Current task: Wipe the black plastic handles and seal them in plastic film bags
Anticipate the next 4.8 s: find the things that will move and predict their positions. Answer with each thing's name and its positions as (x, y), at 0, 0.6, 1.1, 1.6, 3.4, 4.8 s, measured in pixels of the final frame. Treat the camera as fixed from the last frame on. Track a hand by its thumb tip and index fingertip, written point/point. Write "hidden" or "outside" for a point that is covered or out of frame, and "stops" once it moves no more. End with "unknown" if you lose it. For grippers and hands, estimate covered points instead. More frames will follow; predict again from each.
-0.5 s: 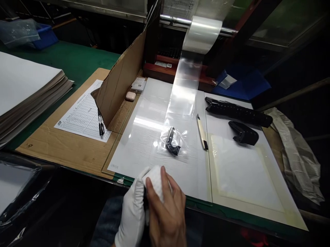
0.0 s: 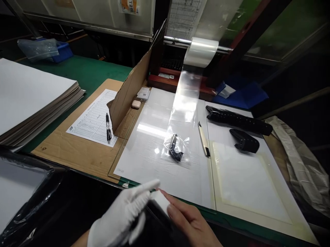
white sponge pad: (160, 201) (173, 189) (170, 177) (173, 179) (152, 175) (140, 177)
black plastic handle: (156, 213) (154, 187) (153, 196) (153, 195) (136, 197) hidden
left hand: (150, 188)/(157, 184) (146, 173)/(155, 176) (153, 184)/(154, 222) (150, 186)/(153, 220) (146, 190)/(150, 180) unknown
right hand: (173, 204)/(161, 192) (172, 194)/(168, 178) (173, 195)/(162, 180) (172, 196)/(163, 179) (152, 196)/(140, 180) (139, 198)/(126, 184)

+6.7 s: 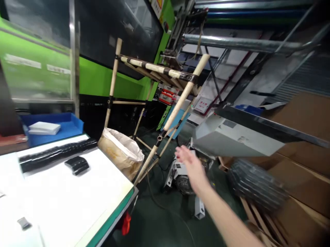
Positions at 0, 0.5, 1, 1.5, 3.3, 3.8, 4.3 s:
right hand: (182, 148)/(182, 144) outside/(44, 244) outside unknown

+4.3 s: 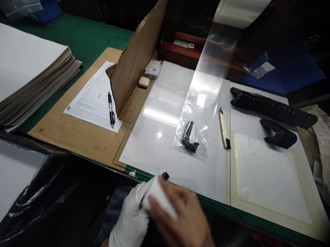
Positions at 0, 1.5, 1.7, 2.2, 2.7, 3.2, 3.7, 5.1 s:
white sponge pad: (159, 196) (154, 184) (166, 175) (186, 172) (194, 209) (177, 198) (186, 169) (206, 206)
black plastic handle: hidden hidden hidden (162, 180) (167, 201) (171, 212) (164, 189) (174, 194)
right hand: (165, 200)/(157, 186) (169, 193)/(156, 183) (175, 191)/(163, 178) (179, 191)/(173, 170) (198, 205)/(181, 181) (196, 215)/(179, 186) (181, 193)/(180, 173) (234, 206)/(203, 176)

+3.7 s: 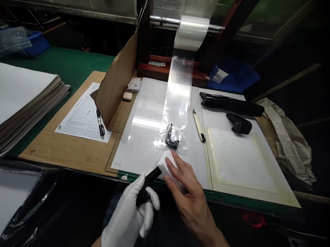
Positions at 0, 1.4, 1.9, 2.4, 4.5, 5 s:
white sponge pad: (169, 165) (181, 190) (146, 187) (140, 177) (138, 122) (138, 122)
black plastic handle: (148, 182) (156, 184) (144, 193) (131, 201) hidden outside
left hand: (143, 170)/(151, 204) (160, 198)/(160, 188) (151, 179)/(152, 175) (145, 184)/(147, 172) outside outside
right hand: (164, 183)/(158, 165) (192, 177)/(174, 163) (153, 201)/(141, 191) (146, 187)/(132, 171) unknown

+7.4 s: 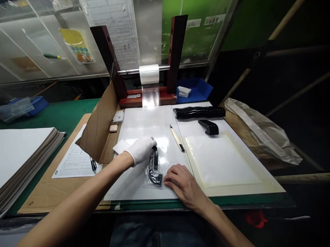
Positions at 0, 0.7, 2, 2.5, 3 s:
clear plastic film strip: (154, 134) (152, 135) (154, 144) (152, 165) (156, 169)
left hand: (158, 152)/(157, 148) (158, 157)/(157, 142) (148, 124)/(148, 119) (150, 155)/(157, 155) (155, 161)/(156, 149)
right hand: (167, 181)/(166, 184) (174, 134)/(176, 134) (157, 129)/(160, 130) (164, 156)/(158, 155) (163, 154)/(154, 143)

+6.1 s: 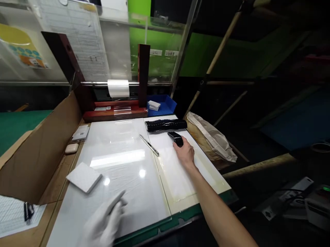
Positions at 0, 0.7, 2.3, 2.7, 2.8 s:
white sponge pad: (84, 177) (84, 177) outside outside outside
small stack of black handles: (176, 139) (177, 159) stops
black plastic handle: hidden (157, 178) hidden (99, 239) outside
left hand: (126, 185)/(126, 179) (151, 175)/(161, 190) unknown
right hand: (176, 140)/(184, 135) (185, 186)/(180, 187) outside/(71, 246) outside/(81, 235) outside/(76, 242)

